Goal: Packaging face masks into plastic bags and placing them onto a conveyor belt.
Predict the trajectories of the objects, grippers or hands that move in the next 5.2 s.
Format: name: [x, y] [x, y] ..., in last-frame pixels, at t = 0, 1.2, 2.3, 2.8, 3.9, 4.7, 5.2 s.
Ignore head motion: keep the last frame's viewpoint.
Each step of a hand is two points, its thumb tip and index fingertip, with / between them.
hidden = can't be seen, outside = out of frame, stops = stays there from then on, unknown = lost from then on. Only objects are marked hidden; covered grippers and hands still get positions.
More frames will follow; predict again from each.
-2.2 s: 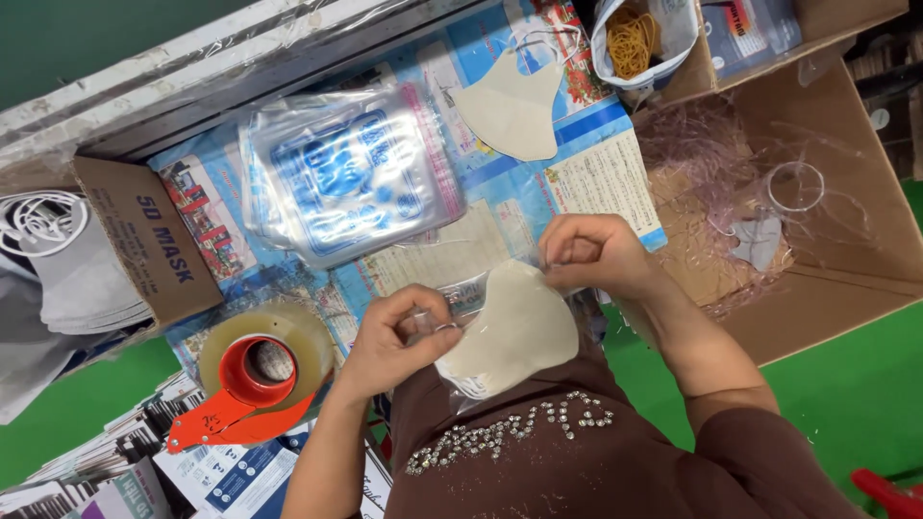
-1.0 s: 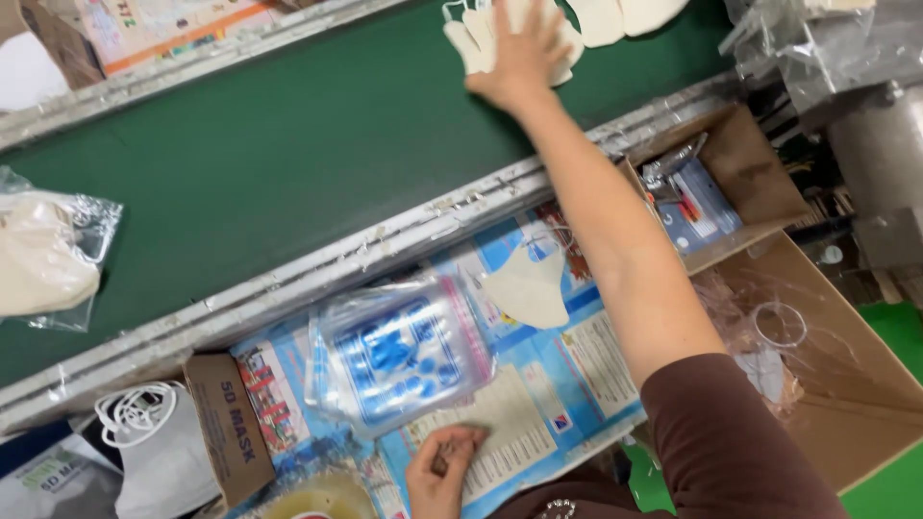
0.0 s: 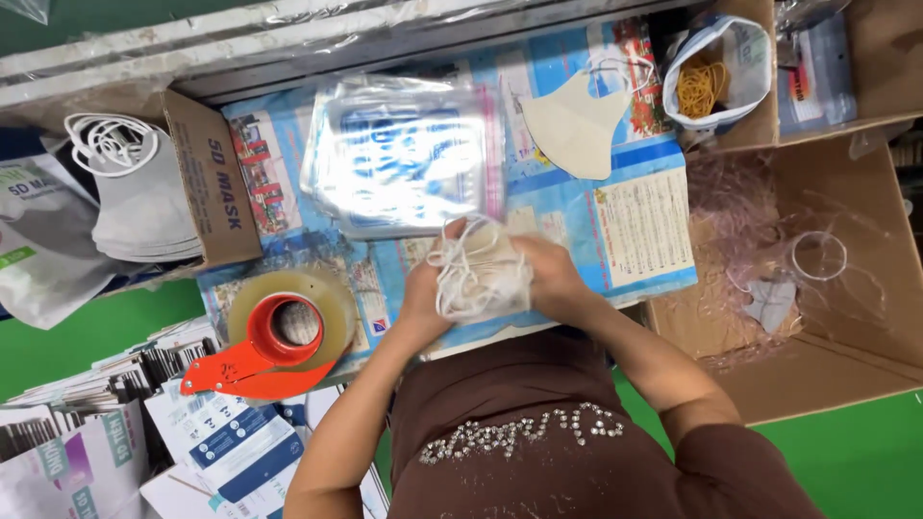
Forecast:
stack of cream masks: [483, 274] [515, 325] [536, 207] [543, 320] [512, 300] [523, 302] [558, 310]
clear plastic bag: hidden hidden [425, 184] [520, 324] [499, 313] [516, 301] [543, 299]
left hand: [476, 283]/[468, 234] [521, 329]/[516, 312] [497, 250]/[497, 240] [546, 336]/[530, 300] [498, 324]/[494, 291] [502, 293]/[499, 275] [531, 322]/[524, 288]
right hand: [492, 287]/[491, 229] [516, 300]/[513, 248] [523, 230]/[515, 203] [505, 318]/[494, 286] [550, 302]/[536, 284] [538, 284]/[536, 269] [570, 258]/[567, 223]

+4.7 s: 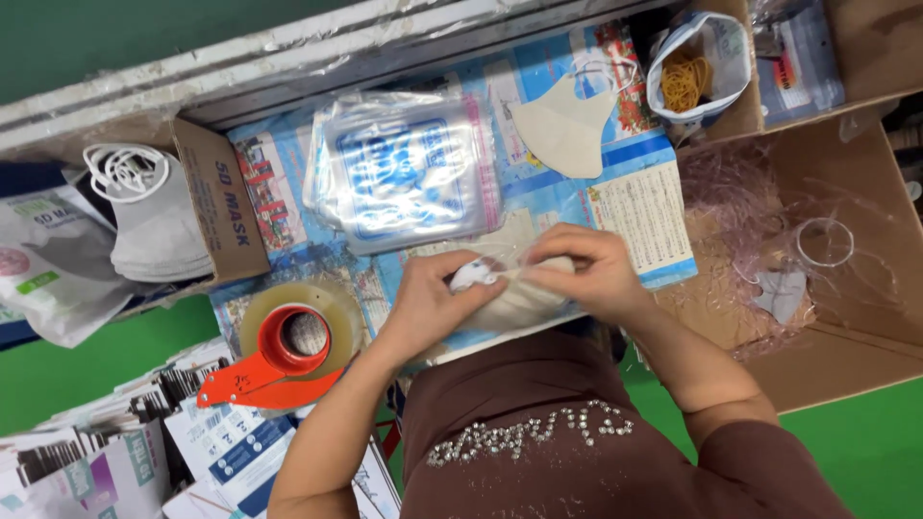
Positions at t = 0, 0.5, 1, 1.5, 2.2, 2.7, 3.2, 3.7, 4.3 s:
stack of cream masks: [516, 296] [552, 298] [543, 284] [523, 288] [518, 320] [522, 322] [525, 300] [555, 319] [545, 346]
clear plastic bag: [512, 296] [536, 293] [523, 272] [516, 274] [511, 299] [507, 302] [514, 281] [530, 307] [527, 348]
left hand: [498, 289]/[495, 272] [525, 314]/[517, 281] [499, 292]/[491, 281] [493, 279]/[483, 235] [500, 295]/[479, 222] [500, 296]/[474, 220] [489, 281]/[494, 232] [515, 299]/[517, 240] [451, 309]/[468, 316]
right hand: [533, 278]/[530, 263] [562, 250]/[557, 215] [579, 217]/[589, 202] [574, 251]/[577, 239] [510, 236]/[500, 211] [496, 245]/[494, 227] [826, 246]/[838, 213] [570, 283]/[559, 263] [596, 290]/[579, 289]

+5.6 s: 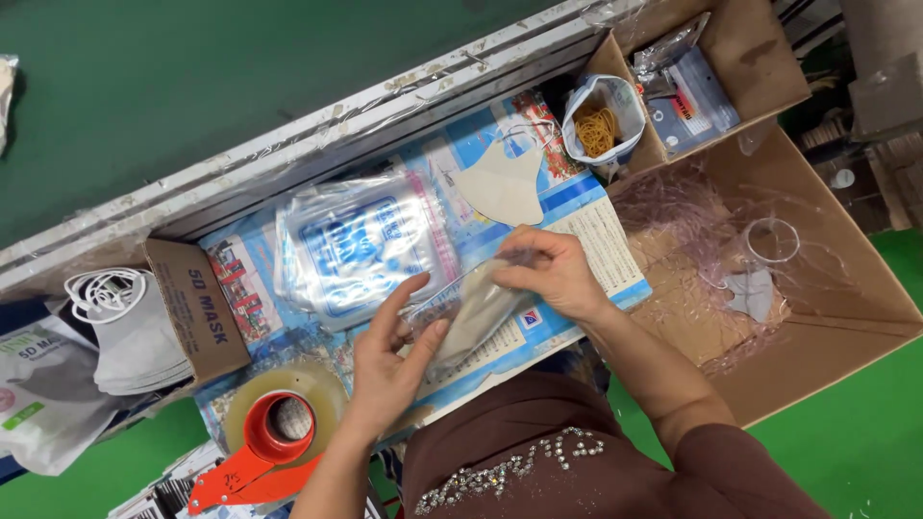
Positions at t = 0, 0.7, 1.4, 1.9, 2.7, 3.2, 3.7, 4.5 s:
stack of cream masks: [469, 314] [17, 173] outside outside hidden hidden hidden hidden
clear plastic bag: [464, 310] [48, 184] outside outside hidden hidden hidden hidden
stack of cream masks: hidden outside outside [429, 296] [465, 318] [470, 347] [503, 363] [458, 228]
left hand: [443, 328]/[426, 280] [177, 250]/[158, 229] [405, 301]/[403, 289] [436, 319]/[423, 293] [467, 347]/[466, 316] [486, 358]/[478, 323] [496, 358]/[507, 340] [375, 240]/[372, 237]
right hand: [509, 278]/[500, 244] [442, 103]/[447, 56] outside [493, 335]/[463, 254] [495, 327]/[493, 272] [485, 334]/[476, 302] [498, 338]/[483, 283] [451, 257]/[448, 230]

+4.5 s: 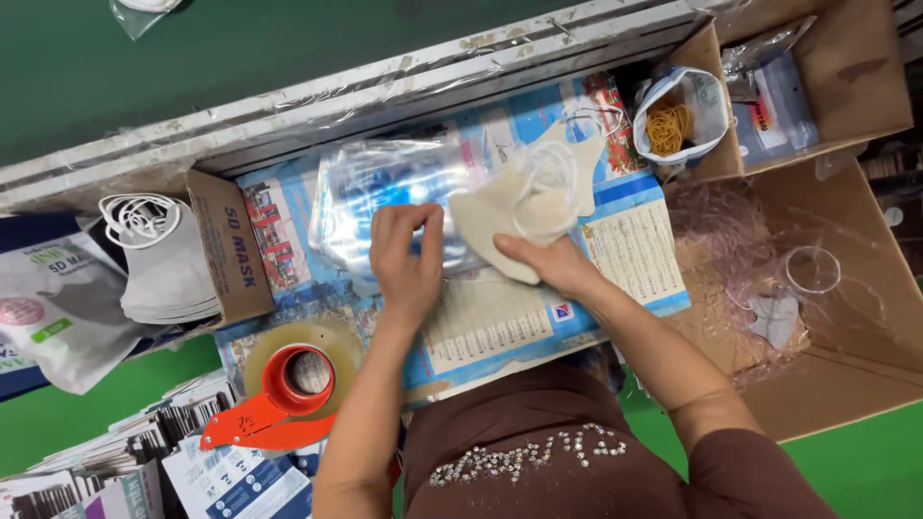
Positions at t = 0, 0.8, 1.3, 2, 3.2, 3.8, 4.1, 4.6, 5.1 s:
stack of cream masks: [519, 213] [529, 341] [512, 329] [521, 365] [523, 344] [534, 380] [529, 381] [306, 141] [76, 77]
clear plastic bag: [404, 209] [497, 353] [507, 340] [512, 347] [511, 331] [528, 371] [523, 378] [298, 136] [85, 85]
left hand: [433, 212]/[431, 209] [538, 355]/[539, 314] [533, 336]/[519, 307] [516, 339]/[502, 266] [490, 300]/[505, 275] [467, 329]/[491, 317] [440, 360]/[465, 359] [316, 222]/[297, 201] [394, 263]/[393, 250]
right hand: [501, 241]/[500, 211] [511, 355]/[500, 325] [518, 327]/[515, 313] [508, 293]/[514, 277] [728, 307]/[744, 290] [568, 308]/[564, 303] [589, 305]/[580, 309] [618, 135]/[643, 84] outside

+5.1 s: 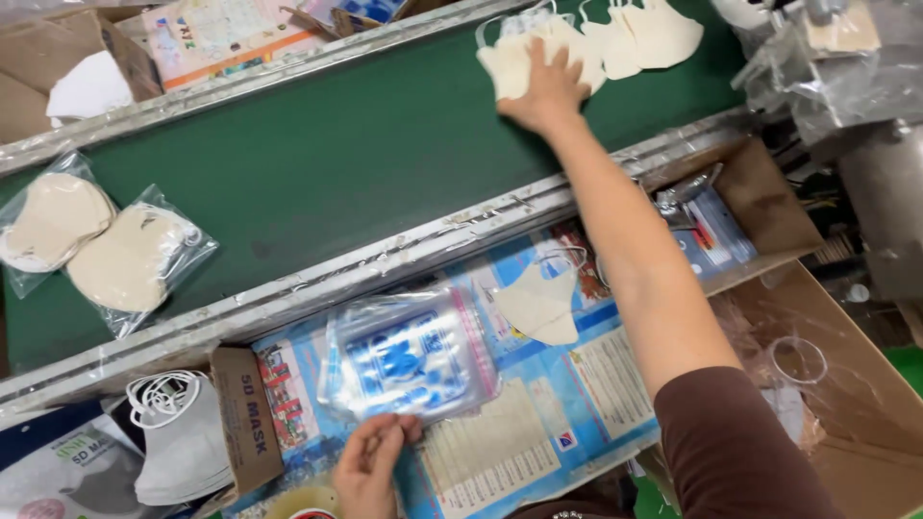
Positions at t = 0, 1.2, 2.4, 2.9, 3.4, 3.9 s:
stack of cream masks: [531, 61] [546, 459] outside [507, 349] [491, 371] [496, 452]
clear plastic bag: hidden hidden hidden [385, 380] [390, 383] [451, 455]
left hand: [394, 433]/[392, 419] [346, 487]/[436, 430] outside/[531, 480] [429, 382]/[417, 365] [427, 401]/[423, 392] [456, 476]/[431, 434]
right hand: [503, 109]/[537, 38] [523, 495]/[513, 443] [520, 498]/[502, 446] [494, 378]/[490, 354] [486, 411]/[484, 375] [500, 491]/[495, 441]

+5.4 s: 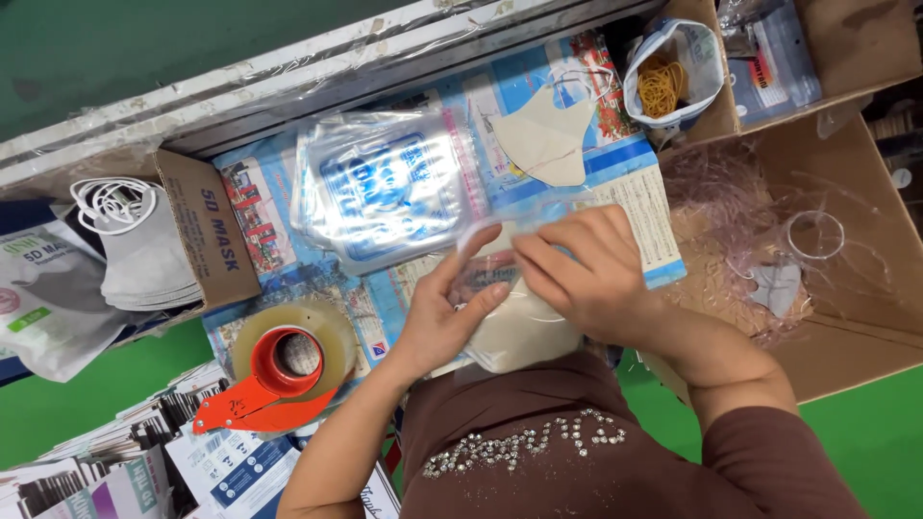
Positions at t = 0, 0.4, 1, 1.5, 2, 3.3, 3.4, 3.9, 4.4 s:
stack of cream masks: [522, 320] [533, 328] [517, 315] [551, 327] [550, 354] hidden hidden hidden outside
clear plastic bag: [512, 296] [523, 313] [529, 289] [556, 304] [551, 344] hidden hidden hidden outside
left hand: [504, 290]/[495, 233] [507, 298]/[492, 221] [516, 278]/[522, 248] [537, 294]/[545, 258] [473, 333]/[494, 332] [542, 300]/[545, 289] [539, 299]/[541, 288] [538, 280]/[541, 272] [538, 272]/[544, 267]
right hand: [524, 258]/[522, 234] [523, 237]/[519, 212] [703, 266]/[715, 249] [607, 291]/[586, 258] [598, 287]/[598, 291] [725, 292]/[738, 272] [748, 273]/[760, 265] [501, 59]/outside outside

